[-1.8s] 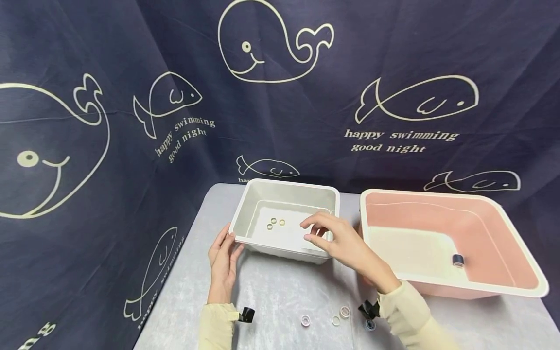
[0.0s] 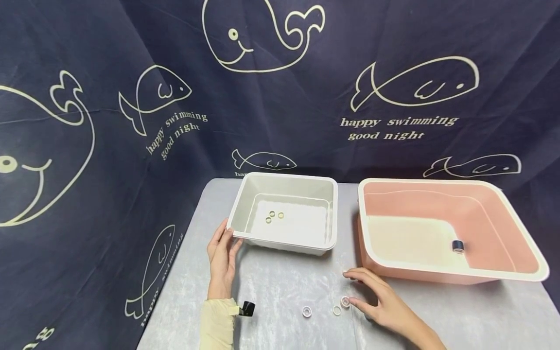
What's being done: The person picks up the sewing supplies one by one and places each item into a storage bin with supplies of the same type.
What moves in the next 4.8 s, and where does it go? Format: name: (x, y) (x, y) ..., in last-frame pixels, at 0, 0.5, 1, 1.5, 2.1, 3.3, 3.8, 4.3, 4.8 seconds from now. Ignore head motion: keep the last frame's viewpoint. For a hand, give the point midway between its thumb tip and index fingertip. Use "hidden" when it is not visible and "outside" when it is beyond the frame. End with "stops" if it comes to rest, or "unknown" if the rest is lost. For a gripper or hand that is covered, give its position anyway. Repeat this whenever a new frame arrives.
small clear yellowish tape roll: (336, 310) (336, 310) (336, 310) (336, 309) (334, 291) (303, 240) (297, 225) (287, 215) (280, 203)
right hand: (352, 289) (349, 300) (339, 309) (341, 311) (338, 294) (307, 242) (302, 227) (292, 217) (283, 205)

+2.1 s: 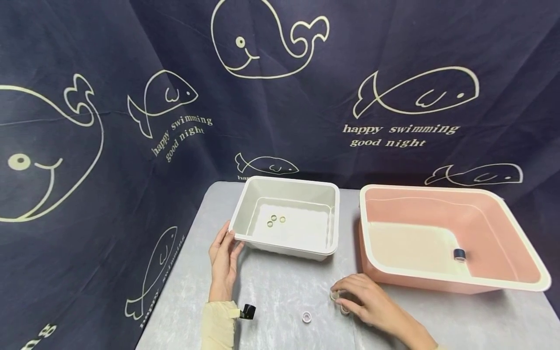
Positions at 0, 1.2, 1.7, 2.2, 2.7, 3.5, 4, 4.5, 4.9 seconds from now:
small clear yellowish tape roll: (334, 296) (304, 243) (299, 228) (290, 218) (283, 206) (276, 199) (280, 202) (283, 211) (286, 214)
right hand: (339, 298) (309, 246) (303, 230) (293, 221) (285, 208) (279, 201) (283, 204) (290, 211) (295, 216)

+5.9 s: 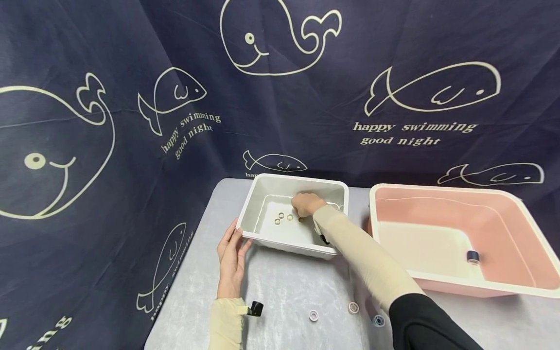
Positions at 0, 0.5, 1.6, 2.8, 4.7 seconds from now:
right hand: (307, 216) (308, 212) (325, 205) (375, 216) unknown

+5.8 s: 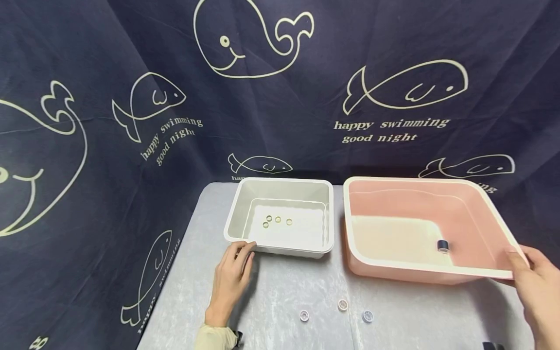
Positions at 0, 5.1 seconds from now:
red thread spool: (304, 316) (377, 230)
large pink storage bin: (429, 228) (416, 228)
left hand: (258, 249) (387, 232)
right hand: (513, 246) (498, 249)

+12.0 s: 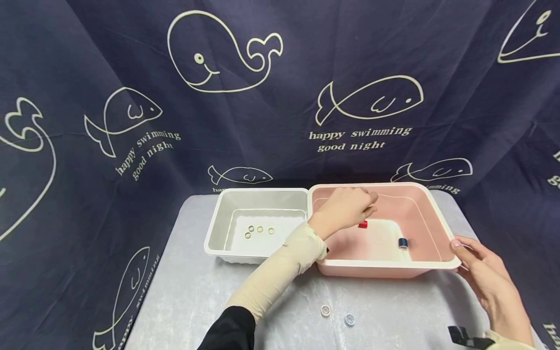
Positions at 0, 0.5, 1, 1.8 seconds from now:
left hand: (378, 208) (376, 218) (377, 245) (356, 285)

